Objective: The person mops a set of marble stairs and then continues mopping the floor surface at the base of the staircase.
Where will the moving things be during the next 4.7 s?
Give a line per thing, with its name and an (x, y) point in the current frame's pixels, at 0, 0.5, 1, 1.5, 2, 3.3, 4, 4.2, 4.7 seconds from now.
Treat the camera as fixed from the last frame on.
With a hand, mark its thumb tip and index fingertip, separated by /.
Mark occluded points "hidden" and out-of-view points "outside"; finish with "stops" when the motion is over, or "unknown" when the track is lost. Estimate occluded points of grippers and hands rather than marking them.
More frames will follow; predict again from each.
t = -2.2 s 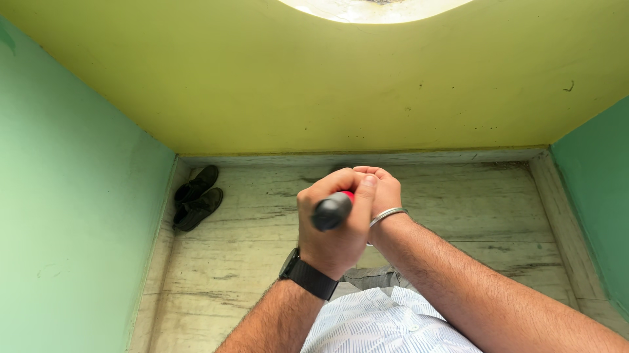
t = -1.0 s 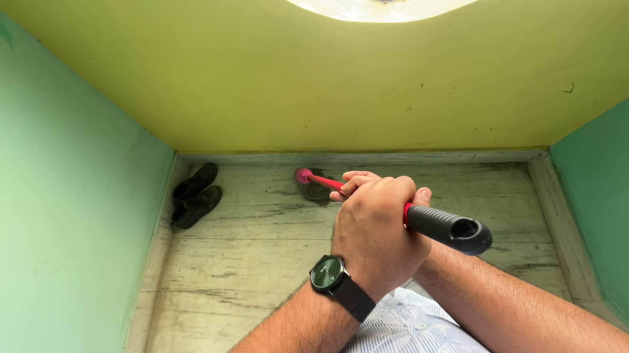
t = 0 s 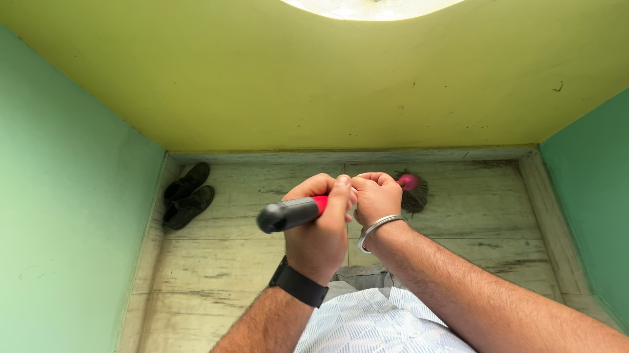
string mop with red handle: (320, 204) (329, 181) (332, 185) (319, 190) (352, 204) (349, 182) (325, 173) (333, 171) (336, 167)
left hand: (343, 179)/(349, 203) (407, 180)/(391, 208) (415, 191)/(394, 209) (345, 168)/(351, 189) (373, 172)/(376, 191) (328, 160)/(334, 181) (426, 152)/(408, 181) (440, 159)/(415, 182) (372, 147)/(366, 173)
right hand: (355, 181)/(360, 178) (353, 186)/(342, 188) (356, 185)/(350, 185) (353, 168)/(363, 168) (361, 171)/(354, 186) (354, 165)/(363, 162) (345, 169)/(345, 177) (355, 166)/(354, 179) (354, 152)/(359, 160)

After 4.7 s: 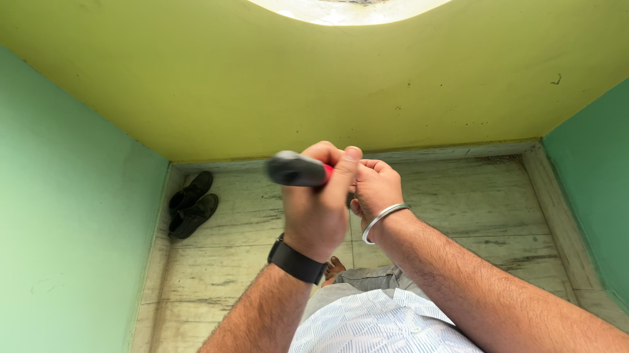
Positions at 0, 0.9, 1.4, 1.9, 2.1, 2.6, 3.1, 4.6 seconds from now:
string mop with red handle: (325, 174) (369, 182) (357, 190) (338, 182) (315, 194) (356, 236) (364, 224) (332, 199)
left hand: (356, 154)/(352, 180) (374, 162)/(365, 187) (376, 169)/(359, 193) (319, 160)/(322, 182) (326, 173)/(333, 192) (372, 223)/(370, 226) (384, 217)/(380, 220) (267, 186)/(261, 198)
right hand: (345, 158)/(350, 165) (340, 177)/(329, 190) (340, 162)/(326, 183) (342, 165)/(351, 166) (346, 170)/(356, 169) (345, 210)/(346, 206) (356, 195)/(355, 195) (297, 201)/(299, 216)

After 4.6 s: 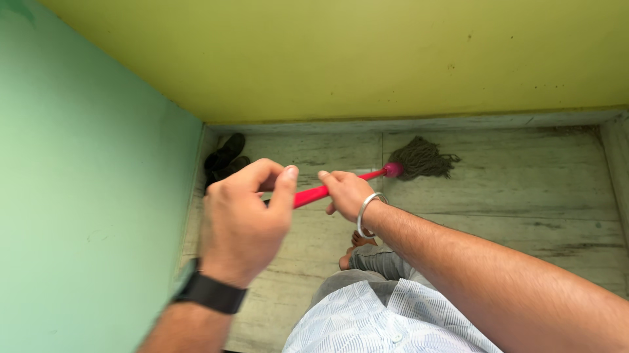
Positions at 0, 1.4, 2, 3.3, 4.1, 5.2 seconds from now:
string mop with red handle: (366, 177) (367, 190) (382, 182) (394, 181) (397, 168) (516, 239)
left hand: (290, 167)/(284, 179) (276, 234)/(281, 223) (320, 236)/(327, 229) (309, 219)/(309, 213) (308, 176)/(309, 176) (424, 226)/(419, 220)
right hand: (326, 175)/(327, 191) (321, 224)/(332, 220) (355, 217)/(362, 214) (347, 207)/(354, 206) (357, 191)/(356, 188) (451, 235)/(454, 232)

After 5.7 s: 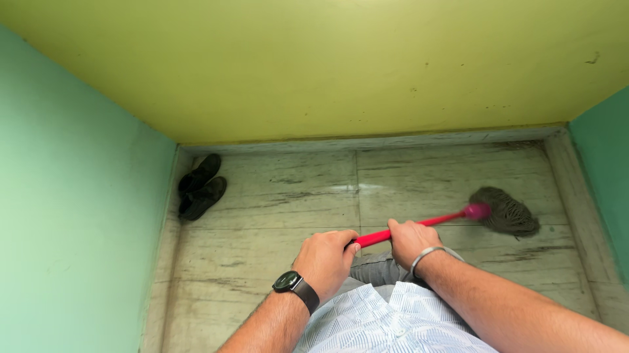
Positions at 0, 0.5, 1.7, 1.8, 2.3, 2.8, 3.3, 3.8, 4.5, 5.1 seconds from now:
string mop with red handle: (429, 223) (371, 183) (376, 216) (363, 215) (303, 194) (248, 227) (315, 201) (382, 209) (488, 252) (447, 207)
left hand: (358, 246)/(357, 243) (333, 239)/(332, 239) (339, 202)/(344, 199) (325, 200)/(330, 196) (240, 259)/(239, 243) (178, 297)/(177, 283) (210, 247)/(217, 242) (354, 196)/(358, 200) (486, 205)/(486, 213) (433, 175)/(437, 174)
right hand: (397, 240)/(397, 235) (351, 218)/(355, 207) (388, 226)/(392, 223) (375, 222)/(380, 219) (282, 231)/(283, 225) (238, 268)/(236, 263) (281, 237)/(283, 233) (392, 214)/(391, 212) (494, 273)/(493, 274) (454, 220)/(453, 221)

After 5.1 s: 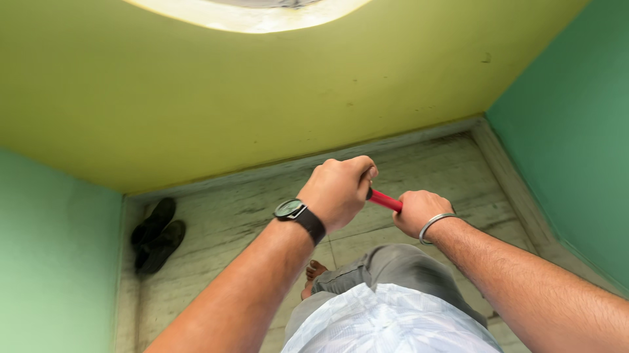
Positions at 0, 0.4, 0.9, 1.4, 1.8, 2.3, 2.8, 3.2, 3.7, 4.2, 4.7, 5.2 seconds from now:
string mop with red handle: (390, 203) (296, 220) (192, 310) outside (133, 352) (207, 255) (340, 215) (350, 235) (301, 234) (257, 258) (313, 194) (305, 227)
left hand: (368, 176)/(371, 175) (235, 197)/(245, 192) outside/(94, 342) outside outside outside (216, 248)/(227, 245) (302, 224)/(310, 226) (254, 244)/(261, 240) (222, 275)/(229, 254) (272, 228)/(294, 208) (283, 224)/(307, 215)
right hand: (402, 214)/(402, 215) (314, 224)/(316, 222) (213, 303)/(219, 288) outside outside (198, 305)/(199, 298) (300, 244)/(304, 236) (368, 241)/(369, 234) (317, 231)/(320, 222) (273, 255)/(271, 250) (291, 232)/(296, 226) (311, 227)/(317, 225)

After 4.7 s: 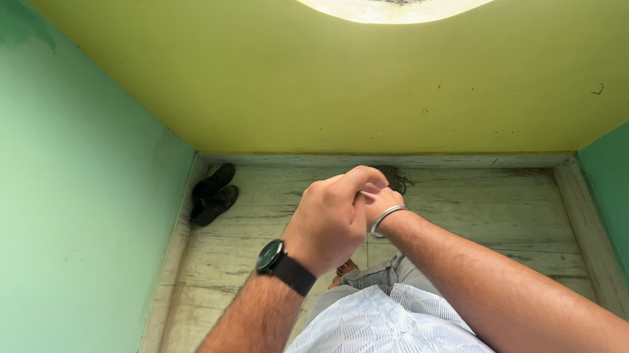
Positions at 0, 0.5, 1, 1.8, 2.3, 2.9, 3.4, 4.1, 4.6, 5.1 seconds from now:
string mop with red handle: (385, 180) (368, 211) (412, 220) (563, 167) outside outside outside (529, 223) (425, 191) (397, 169)
left hand: (352, 195)/(376, 182) (357, 198)/(381, 195) (387, 212)/(411, 213) (588, 111)/(613, 123) outside outside outside (529, 133)/(508, 139) (477, 116)/(470, 113) (469, 141)/(476, 143)
right hand: (348, 215)/(353, 211) (368, 216)/(373, 216) (416, 227)/(412, 224) (538, 184)/(538, 187) outside outside (605, 262)/(588, 270) (467, 224)/(468, 241) (406, 189)/(395, 200) (407, 188)/(396, 194)

